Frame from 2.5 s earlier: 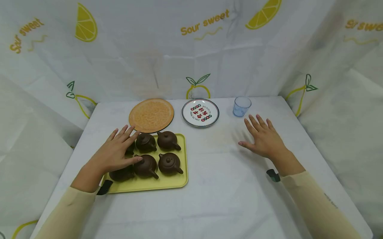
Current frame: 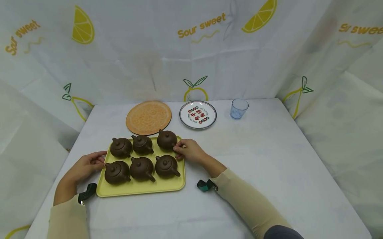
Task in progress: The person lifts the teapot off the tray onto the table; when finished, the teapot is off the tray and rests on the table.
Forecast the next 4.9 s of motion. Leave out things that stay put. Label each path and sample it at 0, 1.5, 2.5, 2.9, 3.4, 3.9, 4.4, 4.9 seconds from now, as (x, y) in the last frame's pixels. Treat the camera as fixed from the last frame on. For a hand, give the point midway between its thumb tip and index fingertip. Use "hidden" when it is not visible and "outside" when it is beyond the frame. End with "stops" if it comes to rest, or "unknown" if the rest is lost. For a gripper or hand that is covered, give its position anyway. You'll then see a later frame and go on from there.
brown clay teapot: (167, 140) (200, 139) stops
right hand: (179, 150) (213, 150) (213, 147) (201, 155) (187, 168) (180, 174) (181, 174) (183, 172)

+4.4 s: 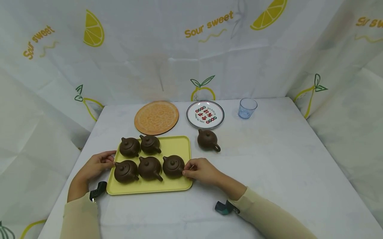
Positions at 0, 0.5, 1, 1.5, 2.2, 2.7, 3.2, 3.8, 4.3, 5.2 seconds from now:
brown clay teapot: (174, 167) (173, 167) (181, 157) (193, 145) (218, 133) (230, 135) (231, 138) stops
right hand: (188, 174) (190, 172) (199, 163) (211, 151) (237, 140) (247, 142) (246, 144) (247, 145) (239, 138) (187, 158)

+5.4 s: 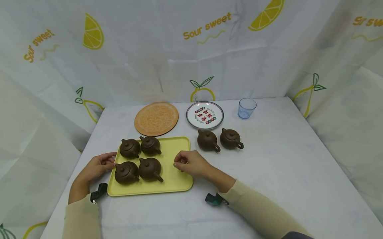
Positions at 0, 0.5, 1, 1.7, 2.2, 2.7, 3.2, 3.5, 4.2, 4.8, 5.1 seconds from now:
brown clay teapot: (150, 169) (150, 169) (150, 169) (152, 165) (167, 151) (186, 139) (207, 129) (218, 127) (245, 126) (255, 134) (255, 136)
right hand: (179, 165) (165, 176) (161, 181) (169, 174) (183, 161) (202, 149) (223, 140) (234, 136) (262, 136) (271, 142) (271, 144)

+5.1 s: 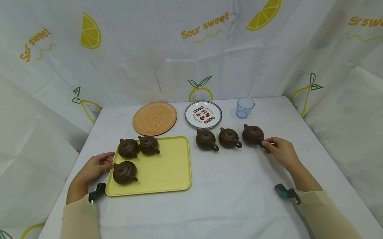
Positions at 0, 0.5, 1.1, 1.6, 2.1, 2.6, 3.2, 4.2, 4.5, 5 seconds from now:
brown clay teapot: (148, 145) (148, 145) (148, 145) (148, 145) (148, 145) (148, 145) (148, 145) (152, 146) (157, 147) (169, 153)
right hand: (269, 142) (270, 143) (257, 135) (214, 140) (185, 147) (166, 152) (159, 152) (164, 153) (171, 154) (186, 160)

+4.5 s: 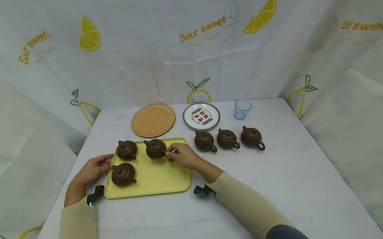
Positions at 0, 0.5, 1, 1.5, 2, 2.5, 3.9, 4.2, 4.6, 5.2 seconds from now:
brown clay teapot: (156, 149) (168, 154) (184, 158) (199, 160) (204, 167) stops
right hand: (169, 155) (185, 161) (202, 165) (217, 168) (222, 173) (223, 174) (179, 175) (156, 178) (139, 180) (135, 183)

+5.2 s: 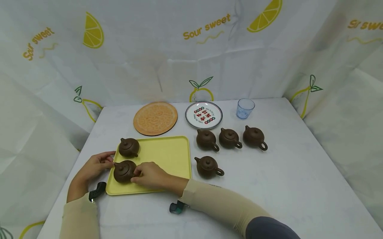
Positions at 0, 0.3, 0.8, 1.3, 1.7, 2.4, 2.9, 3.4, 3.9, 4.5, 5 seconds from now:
brown clay teapot: (125, 171) (126, 172) (127, 172) (143, 160) (160, 156) (194, 149) (216, 149) (228, 155) (233, 161) stops
right hand: (136, 180) (138, 179) (144, 177) (160, 169) (177, 165) (211, 158) (233, 159) (245, 166) (251, 171) (252, 174) (251, 166)

